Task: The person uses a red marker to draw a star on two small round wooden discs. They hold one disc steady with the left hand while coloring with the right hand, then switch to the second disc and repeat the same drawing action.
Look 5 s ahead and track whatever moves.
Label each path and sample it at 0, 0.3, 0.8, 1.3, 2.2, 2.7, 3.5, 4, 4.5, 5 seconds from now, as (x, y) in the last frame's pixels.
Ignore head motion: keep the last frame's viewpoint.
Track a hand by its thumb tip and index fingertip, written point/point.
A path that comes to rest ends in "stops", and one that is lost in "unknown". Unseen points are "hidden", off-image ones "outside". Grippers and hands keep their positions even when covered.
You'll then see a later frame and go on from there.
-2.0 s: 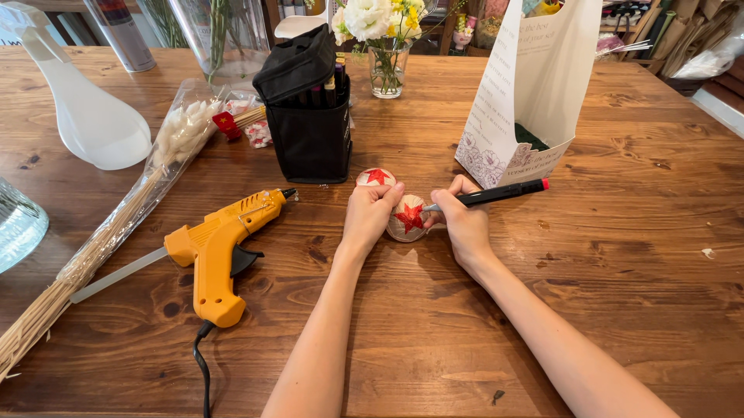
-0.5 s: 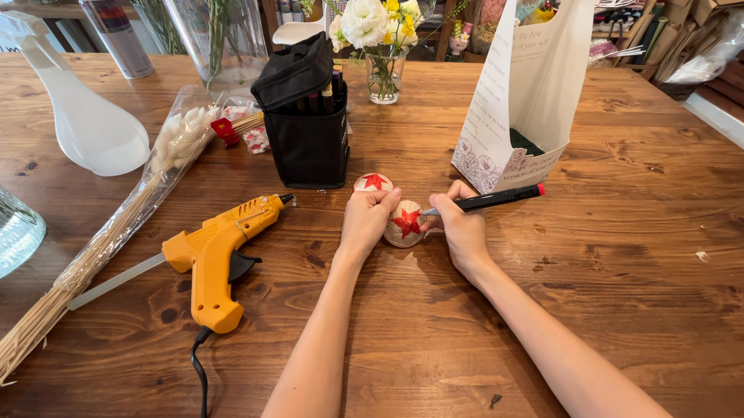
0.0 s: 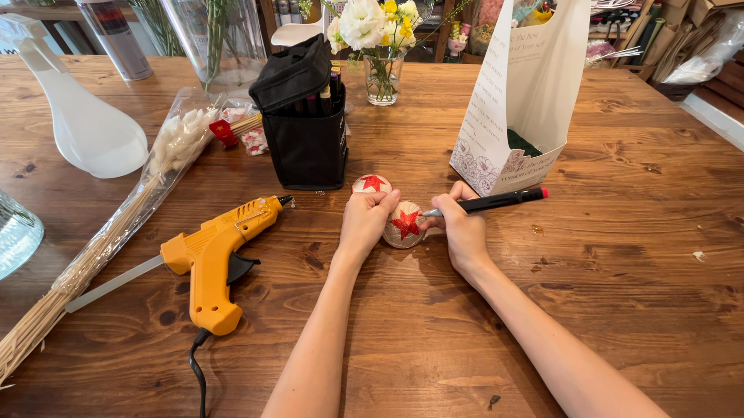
round wooden disc with red star: (403, 225) (403, 226) (403, 226) (404, 226) (404, 226) (403, 227) (401, 222) (404, 219) (419, 223) (418, 226)
black marker with red end: (487, 203) (484, 202) (483, 202) (483, 201) (481, 203) (479, 203) (495, 207) (491, 210) (502, 214) (497, 206)
left hand: (394, 196)/(397, 214) (393, 197)/(399, 213) (393, 197)/(399, 214) (394, 197)/(399, 215) (394, 197)/(399, 214) (393, 197)/(398, 216) (391, 197)/(397, 209) (391, 187)/(398, 193) (412, 203)/(414, 204) (410, 203)/(413, 209)
right hand: (434, 198)/(446, 210) (431, 201)/(444, 212) (429, 200)/(442, 213) (430, 201)/(443, 213) (429, 203)/(441, 216) (426, 204)/(438, 217) (446, 190)/(462, 210) (436, 192)/(444, 208) (442, 193)/(454, 201) (443, 203)/(453, 211)

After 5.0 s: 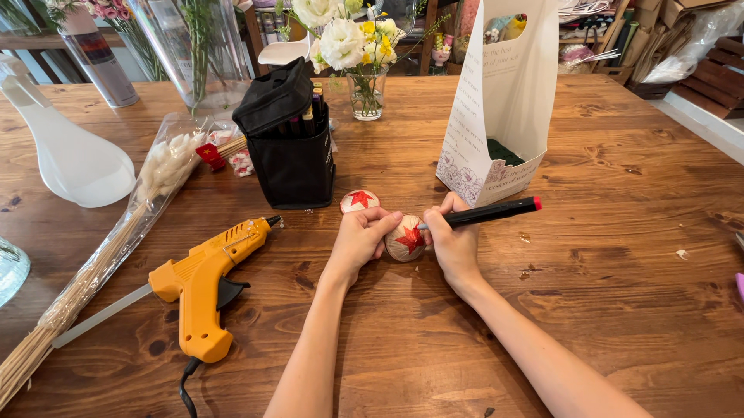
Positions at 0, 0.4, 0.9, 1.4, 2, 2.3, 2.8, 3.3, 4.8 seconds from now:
round wooden disc with red star: (406, 238) (408, 239) (406, 240) (397, 217) (401, 223) stops
black marker with red end: (481, 215) (488, 213) (480, 212) (496, 218) (475, 228) (479, 217) (470, 214) stops
left hand: (397, 216)/(401, 221) (399, 216)/(400, 224) (399, 216)/(400, 224) (382, 206)/(389, 211) (390, 206)/(390, 222) stops
right hand: (429, 214)/(439, 221) (436, 209)/(446, 217) (431, 212)/(441, 220) (444, 203)/(454, 216) (419, 209)/(428, 212) (423, 206)/(433, 213) (418, 210)/(425, 217) stops

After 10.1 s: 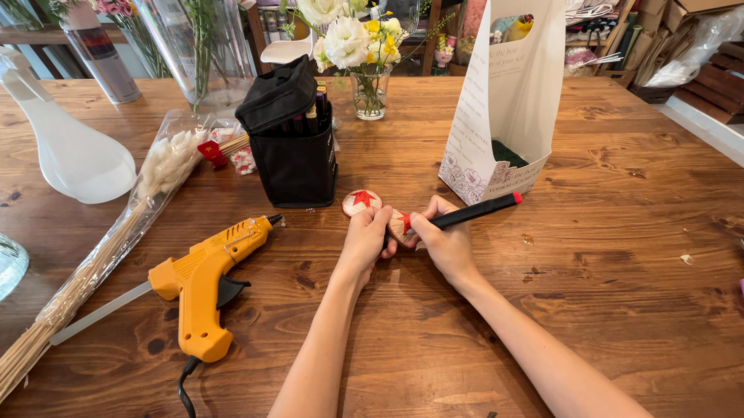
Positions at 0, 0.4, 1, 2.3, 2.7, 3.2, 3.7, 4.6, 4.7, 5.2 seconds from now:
black marker with red end: (466, 214) (477, 220) (478, 217) (486, 213) (491, 221) (479, 218) (474, 216) stops
left hand: (391, 206)/(393, 222) (384, 205)/(390, 217) (381, 210)/(390, 219) (380, 195)/(392, 210) (379, 207)/(389, 215) stops
right hand: (412, 216)/(420, 226) (419, 211)/(430, 221) (419, 205)/(428, 217) (432, 204)/(442, 219) (433, 200)/(442, 216) (420, 211)/(433, 221) (419, 219)/(432, 226) (416, 227)/(429, 234) (418, 223)/(429, 231) (418, 221)/(428, 230)

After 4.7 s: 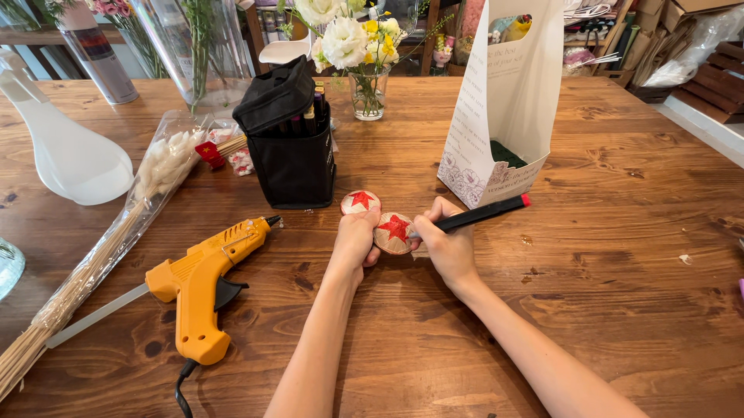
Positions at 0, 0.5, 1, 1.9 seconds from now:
left hand: (375, 210)/(387, 218) (375, 210)/(386, 218) (376, 210)/(388, 219) (391, 215)/(388, 211)

